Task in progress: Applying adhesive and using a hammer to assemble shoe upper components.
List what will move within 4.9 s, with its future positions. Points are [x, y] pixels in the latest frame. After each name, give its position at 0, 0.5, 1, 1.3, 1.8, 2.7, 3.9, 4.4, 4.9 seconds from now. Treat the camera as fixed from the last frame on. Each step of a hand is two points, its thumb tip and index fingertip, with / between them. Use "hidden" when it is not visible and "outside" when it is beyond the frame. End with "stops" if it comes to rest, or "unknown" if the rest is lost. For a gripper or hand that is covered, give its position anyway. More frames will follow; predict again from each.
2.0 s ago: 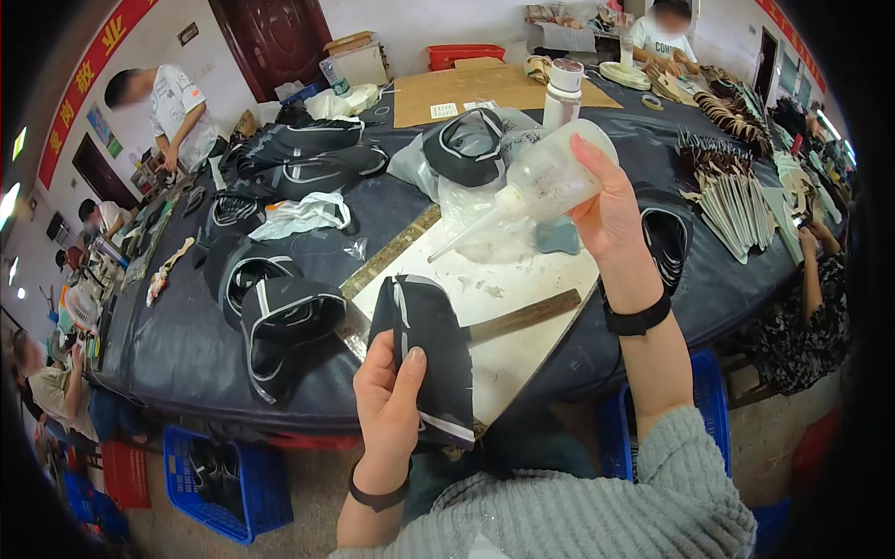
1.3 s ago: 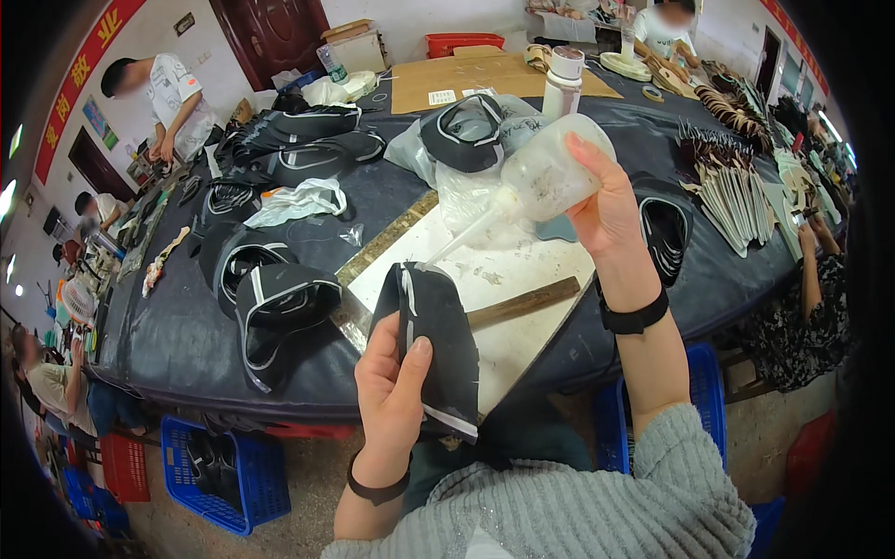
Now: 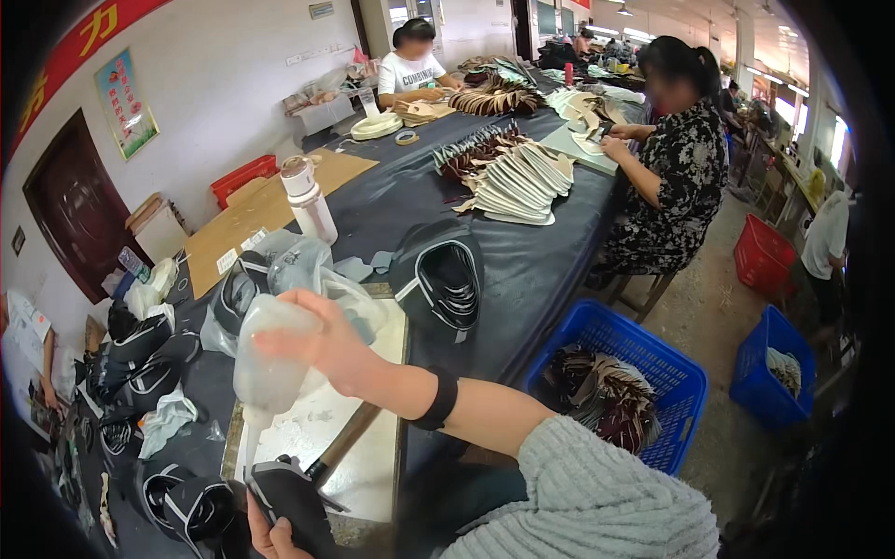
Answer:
translucent glue squeeze bottle: [273, 356] [274, 364] [272, 374] [285, 354] [294, 359] [283, 387] [355, 292] [398, 178] [358, 204]
black shoe upper with gray trim: [294, 506] [291, 515] [291, 521] [296, 521] [300, 520] [305, 516] [281, 519] [249, 503] [268, 513]
left hand: [282, 521]/[253, 485] [273, 514]/[252, 490] [274, 519]/[251, 490] [275, 528]/[254, 497] [279, 531]/[267, 492] [281, 520]/[262, 483] [237, 521]/[234, 496] [213, 504]/[206, 485] [253, 524]/[242, 508]
right hand: [256, 345]/[262, 320] [258, 347]/[261, 325] [262, 347]/[270, 325] [290, 339]/[286, 327] [295, 332]/[285, 318] [276, 364]/[274, 330] [387, 281]/[352, 286] [427, 165]/[409, 157] [347, 242]/[347, 240]

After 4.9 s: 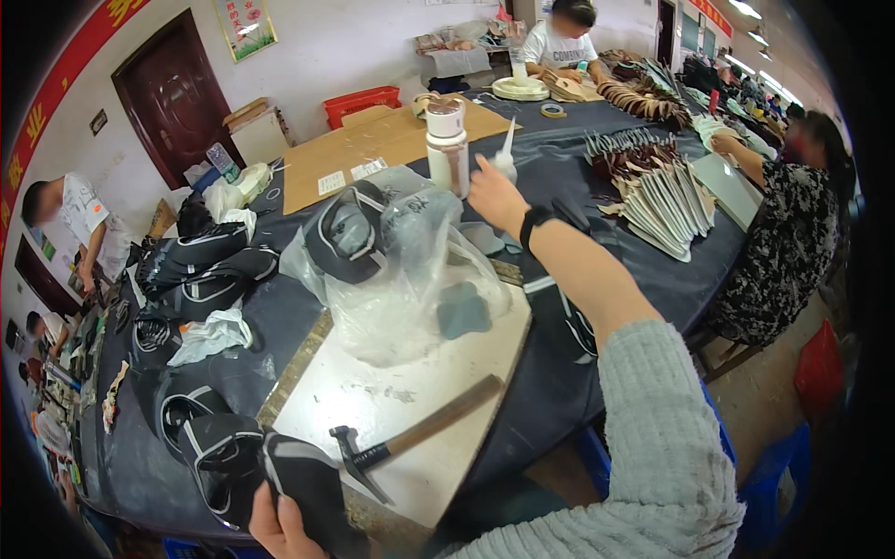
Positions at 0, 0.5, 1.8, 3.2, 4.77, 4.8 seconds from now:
translucent glue squeeze bottle: [503, 166] [501, 185] [490, 194] stops
black shoe upper with gray trim: [308, 489] [334, 461] [335, 482] [325, 497] [223, 189] [231, 180]
left hand: [286, 498]/[278, 475] [314, 463]/[314, 444] [350, 482]/[349, 471] [310, 500]/[314, 490] [233, 481]/[206, 451] [243, 487]/[218, 459]
right hand: [480, 203]/[480, 201] [486, 226]/[485, 221] [498, 125]/[498, 124] [519, 459]/[524, 416] [275, 205]/[232, 168] [285, 196]/[249, 161]

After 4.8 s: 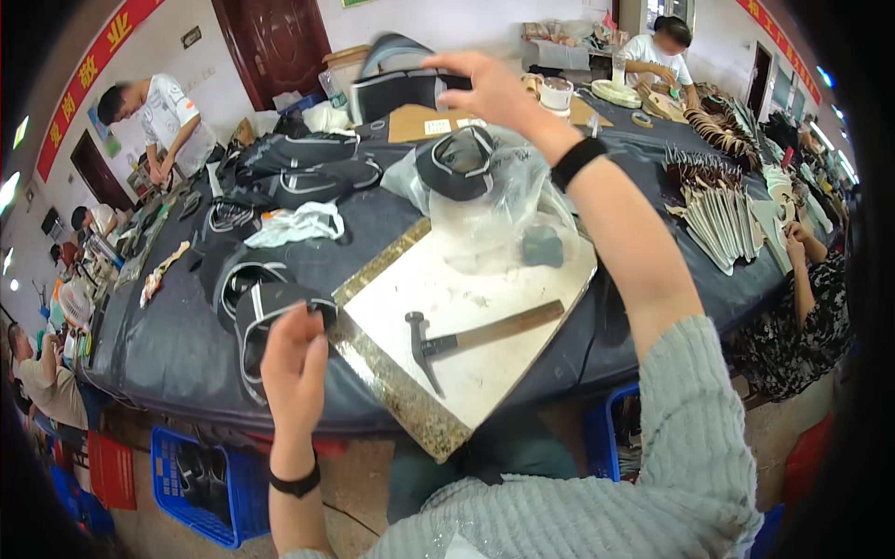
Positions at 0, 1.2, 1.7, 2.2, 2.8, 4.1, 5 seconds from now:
black shoe upper with gray trim: [401, 81] [512, 92] [508, 145] [505, 155] [505, 155] hidden hidden
black shoe upper with gray trim: [457, 164] [444, 142] [333, 262] [336, 339] [390, 391] [459, 450] [456, 451]
left hand: [317, 339]/[301, 307] [450, 195]/[441, 185] [342, 348]/[331, 330] [318, 409]/[312, 361] [418, 452]/[423, 421] [459, 454]/[440, 432] [455, 458]/[452, 448]
right hand: [445, 106]/[424, 72] [504, 121]/[499, 74] [482, 168]/[485, 126] [588, 361]/[606, 325] [465, 432]/[440, 376] [480, 439]/[465, 420] [500, 433]/[478, 431]

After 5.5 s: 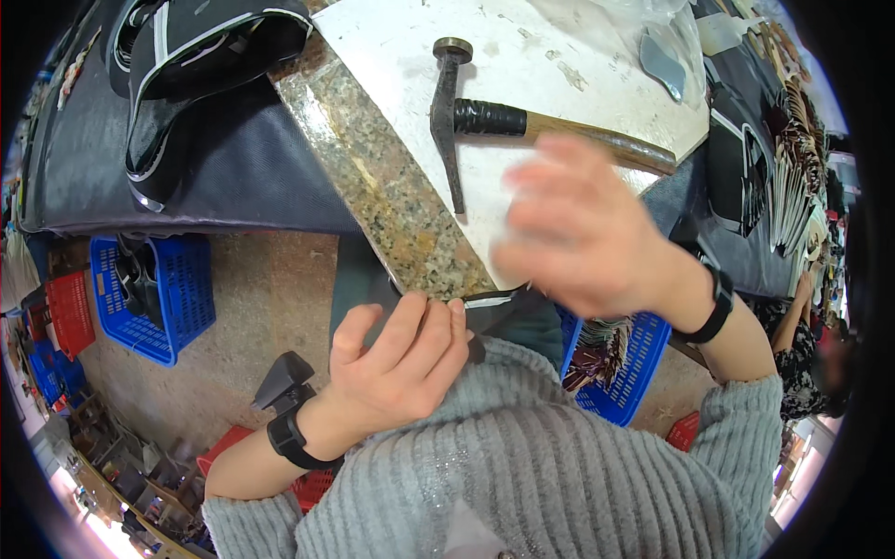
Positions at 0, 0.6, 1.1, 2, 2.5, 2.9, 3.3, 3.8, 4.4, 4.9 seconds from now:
wooden-handled hammer: [538, 126] [567, 248] [556, 306] [549, 327] [546, 321] [573, 300] [551, 314] [552, 315] [581, 310] [558, 317]
black shoe upper with gray trim: [478, 319] [476, 317] [468, 333] [453, 338] [455, 338] [464, 310] [465, 326] stops
left hand: [457, 332]/[453, 313] [456, 332]/[452, 311] [449, 332]/[451, 310] [436, 307]/[425, 310] [440, 306]/[427, 310] [470, 342]/[471, 326] [437, 307]/[437, 285] [432, 327]/[448, 295] [435, 322]/[444, 293] [437, 327]/[442, 299]
right hand: [539, 255]/[513, 238] [563, 286]/[571, 251] [557, 327]/[585, 293] [552, 341]/[583, 312] [548, 342]/[581, 313] [566, 329]/[592, 296] [556, 336]/[586, 304] [559, 335]/[591, 301] [563, 334]/[604, 305] [555, 340]/[596, 307]

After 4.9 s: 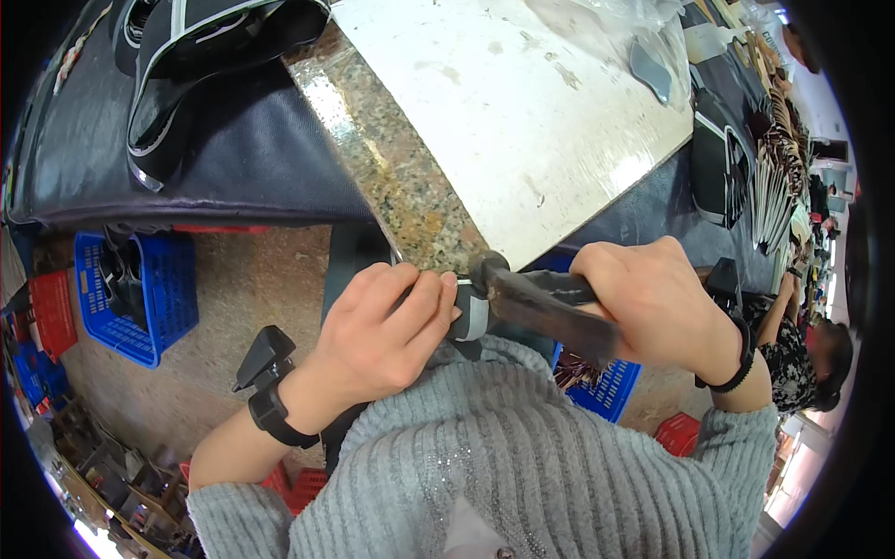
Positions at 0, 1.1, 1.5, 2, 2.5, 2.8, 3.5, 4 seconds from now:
wooden-handled hammer: [559, 299] [563, 292] [526, 298] [552, 312] [555, 318] [549, 174] [606, 97] [606, 97]
black shoe upper with gray trim: [470, 310] [461, 314] [445, 313] [451, 312] [426, 312] [417, 346] [322, 245] [385, 258]
left hand: [440, 312]/[446, 282] [434, 316]/[435, 289] [441, 316]/[420, 307] [440, 314]/[421, 311] [439, 307]/[382, 234] [409, 336]/[384, 319] [414, 384]/[381, 227] [304, 126]/[324, 109]
right hand: [558, 320]/[596, 287] [551, 313]/[587, 279] [539, 323]/[554, 274] [565, 330]/[589, 294] [559, 329]/[583, 293] [544, 196]/[570, 175] [355, 139]/[329, 106] [395, 129]/[372, 110]

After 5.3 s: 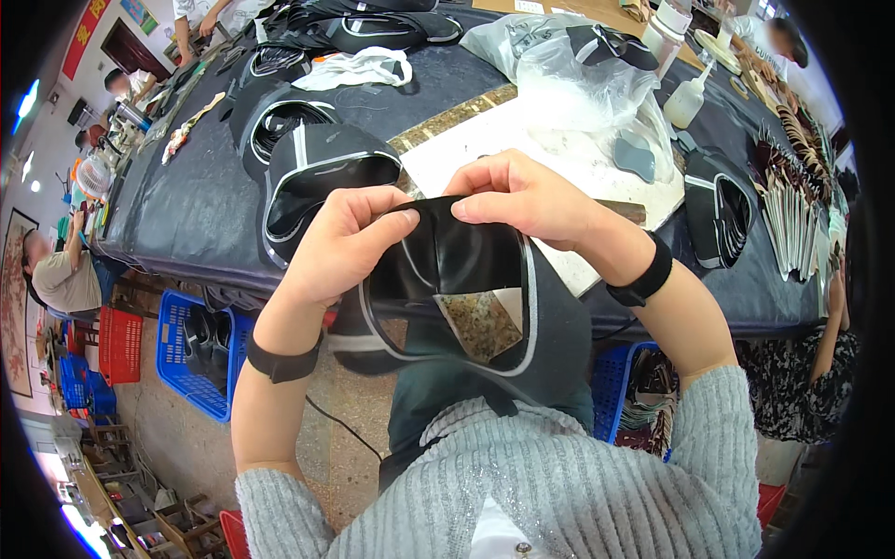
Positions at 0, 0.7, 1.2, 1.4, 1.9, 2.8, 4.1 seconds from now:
black shoe upper with gray trim: [461, 296] [395, 217] [417, 208] [420, 208] [420, 206] [428, 438] [492, 349]
left hand: [413, 219]/[428, 213] [427, 234]/[419, 225] [422, 250]/[419, 230] [427, 260]/[424, 242] [424, 266]/[420, 255] [433, 453]/[416, 424] [475, 345]/[482, 330]
right hand: [454, 212]/[439, 212] [462, 201]/[448, 200] [457, 238]/[450, 220] [454, 254]/[452, 223] [450, 263]/[443, 233] [472, 470]/[466, 438] [523, 349]/[512, 330]

